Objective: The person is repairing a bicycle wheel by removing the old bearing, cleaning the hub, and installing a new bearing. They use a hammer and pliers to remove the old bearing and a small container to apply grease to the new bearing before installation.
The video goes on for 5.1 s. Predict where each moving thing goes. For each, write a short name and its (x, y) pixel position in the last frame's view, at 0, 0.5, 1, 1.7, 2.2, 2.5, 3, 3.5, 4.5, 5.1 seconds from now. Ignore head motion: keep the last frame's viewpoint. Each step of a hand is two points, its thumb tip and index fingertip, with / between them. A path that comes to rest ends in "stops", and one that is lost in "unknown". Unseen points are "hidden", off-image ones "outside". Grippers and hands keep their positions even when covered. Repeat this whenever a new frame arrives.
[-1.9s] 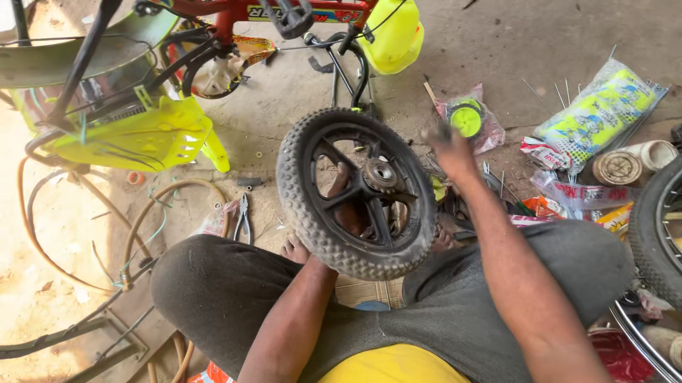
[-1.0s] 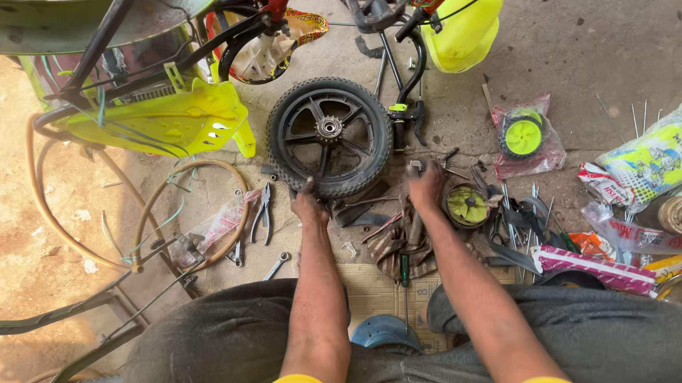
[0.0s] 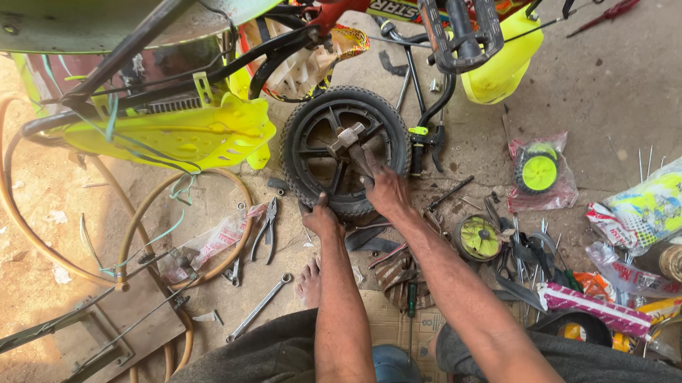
hammer with wooden handle: (359, 155) (360, 150) (358, 144) (378, 146) (355, 137) (354, 141) (368, 152) (363, 170) (352, 145) (365, 152)
left hand: (325, 194)/(306, 187) (327, 193)/(309, 187) (328, 191)/(318, 189) (319, 165)/(309, 167) (331, 147)/(326, 146) (333, 143)/(327, 143) (332, 147)/(327, 148) (334, 151)/(328, 152) (333, 156)/(333, 153) (330, 157)/(325, 156)
right hand: (365, 184)/(368, 149) (370, 181)/(376, 148) (370, 181)/(371, 147) (371, 171)/(378, 156) (361, 164)/(369, 134) (361, 159)/(371, 129) (370, 172)/(381, 140) (366, 187)/(374, 157) (354, 169)/(362, 145) (363, 179)/(376, 154)

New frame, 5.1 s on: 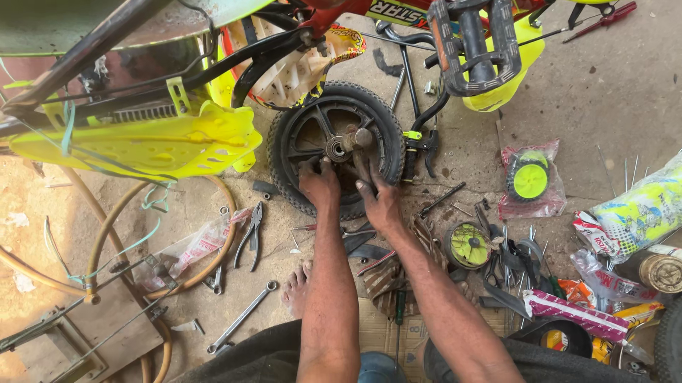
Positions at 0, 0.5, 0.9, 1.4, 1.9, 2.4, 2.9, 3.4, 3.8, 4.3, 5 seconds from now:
small black bicycle wheel with sprocket: (335, 150) (338, 157) (419, 180) outside outside (652, 314) (631, 299) (580, 284) (585, 307) (470, 238) (332, 147)
hammer with wooden handle: (361, 161) (418, 214) (448, 266) (448, 266) (448, 266) (448, 266) (448, 266) hidden hidden hidden (441, 218)
left hand: (324, 164)/(318, 163) (342, 176)/(323, 168) (398, 201)/(404, 197) (634, 352)/(626, 329) (533, 257)/(522, 240) (483, 251)/(495, 231) (501, 263)/(451, 196) outside outside (469, 271)/(413, 192) (297, 169)/(266, 170)
right hand: (359, 189)/(372, 163) (413, 217)/(410, 215) (503, 178)/(492, 173) outside outside outside outside (611, 227)/(573, 218) (584, 224)/(556, 213) (534, 204)/(510, 202) (425, 252)/(445, 236)

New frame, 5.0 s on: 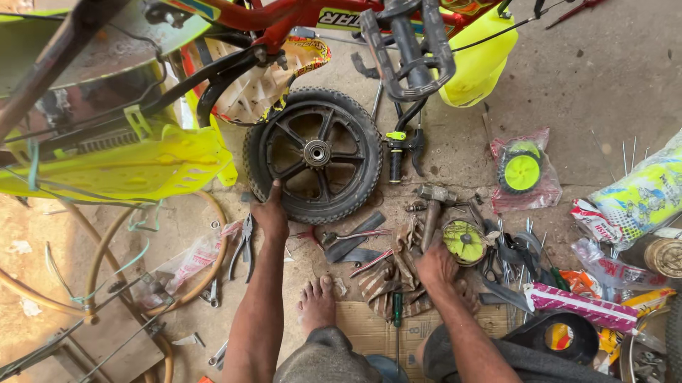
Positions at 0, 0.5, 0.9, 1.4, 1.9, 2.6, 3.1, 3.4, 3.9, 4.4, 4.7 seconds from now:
small black bicycle wheel with sprocket: (313, 155) (312, 155) (313, 161) (316, 152) (313, 158) (317, 167) (391, 199) (517, 255) (599, 268) (634, 314) (643, 305)
hammer with wooden handle: (432, 218) (390, 197) (340, 155) (340, 154) (339, 156) (451, 278) stops
left hand: (279, 179)/(251, 183) (303, 158)/(293, 151) (305, 153)/(300, 150) (309, 152)/(304, 150) (308, 153)/(302, 150) (278, 199)/(278, 194) (414, 209)/(368, 175) (571, 254)/(513, 200) (626, 291)/(601, 240) (638, 340)/(626, 292) (599, 323)/(620, 282)
right hand: (419, 254)/(438, 236) (379, 228)/(395, 200) (352, 184)/(355, 150) (355, 185)/(356, 148) (348, 183)/(357, 149) (426, 249)/(434, 240) (588, 299)/(589, 261) (636, 336)/(615, 282) outside outside outside

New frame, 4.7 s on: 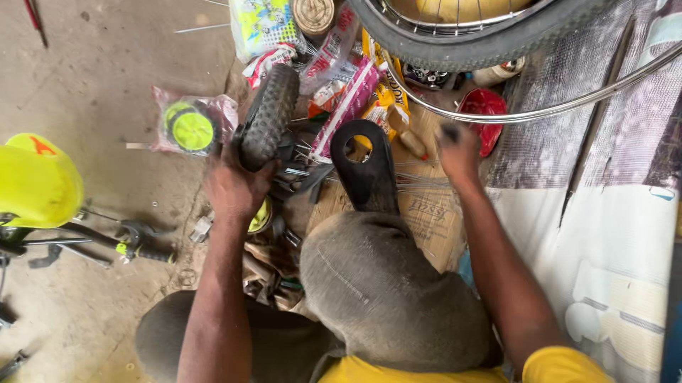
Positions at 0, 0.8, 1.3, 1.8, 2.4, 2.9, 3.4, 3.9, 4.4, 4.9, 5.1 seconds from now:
small black bicycle wheel with sprocket: (266, 119) (187, 177) (152, 219) (124, 194) (122, 200) (125, 201) (126, 247) (135, 261) stops
red plastic grease container: (482, 117) (470, 143) (357, 138) (232, 169) (221, 174) stops
left hand: (276, 167)/(237, 137) (183, 191)/(134, 186) (150, 215)/(113, 220) (138, 203)/(89, 207) (147, 208)/(93, 214) (150, 214)/(97, 217) (119, 249)/(79, 264) (107, 260)/(86, 277) stops
right hand: (439, 131)/(440, 124) (479, 164)/(478, 166) (399, 155)/(401, 148) (270, 152)/(268, 151) (281, 200)/(256, 177) (283, 198)/(261, 176) (253, 218)/(237, 195) (225, 254)/(198, 228) (224, 242)/(202, 235) (229, 238)/(193, 242) (217, 235)/(201, 238)

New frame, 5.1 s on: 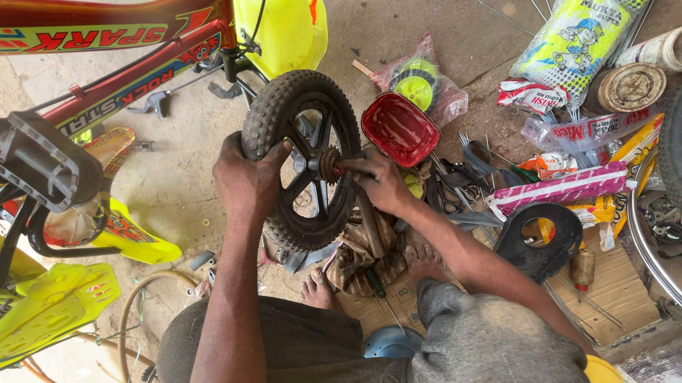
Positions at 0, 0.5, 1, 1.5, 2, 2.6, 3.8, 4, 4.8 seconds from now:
small black bicycle wheel with sprocket: (302, 161) (301, 164) (328, 181) (306, 165) (302, 153) (305, 156) (314, 176) (314, 177) (310, 166)
left hand: (286, 145)/(251, 141) (286, 152)/(248, 145) (336, 237)/(282, 192) (297, 183)/(254, 153) (287, 168)/(254, 140) (292, 179)/(251, 143) (314, 202)/(265, 151) (301, 188)/(264, 141) (293, 173)/(254, 135)
right hand: (354, 176)/(341, 169) (348, 200)/(340, 171) (376, 117)/(374, 97) (365, 186)/(359, 152) (358, 187)/(338, 162) (348, 188)/(342, 160) (417, 183)/(413, 148) (414, 176)/(407, 142) (383, 191)/(365, 160)

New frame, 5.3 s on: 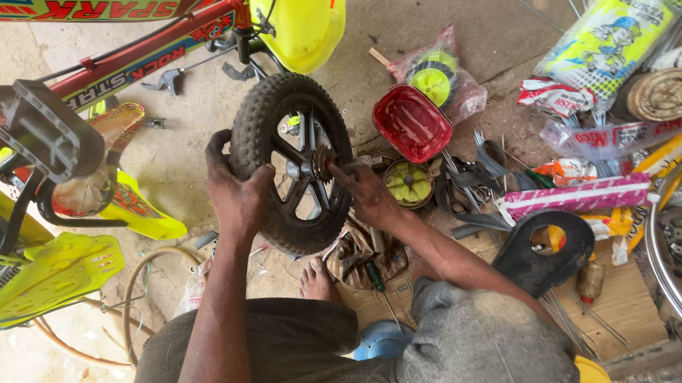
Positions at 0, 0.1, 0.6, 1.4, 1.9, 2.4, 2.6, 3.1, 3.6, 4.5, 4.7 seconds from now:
small black bicycle wheel with sprocket: (293, 164) (292, 162) (290, 158) (310, 206) (302, 163) (308, 162) (311, 159) (311, 166) (345, 192) (304, 183) (315, 182)
left hand: (264, 167)/(228, 132) (263, 169)/(227, 134) (265, 168)/(228, 133) (306, 202)/(254, 160) (284, 186)/(236, 152) (287, 180)/(249, 152) (288, 188)/(247, 150) (273, 212)/(248, 173) (257, 176)/(252, 173) (294, 213)/(254, 172) (302, 200)/(261, 158)
right hand: (359, 188)/(330, 168) (361, 183)/(334, 172) (346, 193)/(332, 169) (380, 136)/(383, 102) (357, 198)/(362, 154) (359, 190)/(349, 156) (373, 186)/(344, 175) (386, 126)/(396, 110) (424, 165)/(421, 113) (423, 156)/(424, 121) (441, 170)/(421, 137)

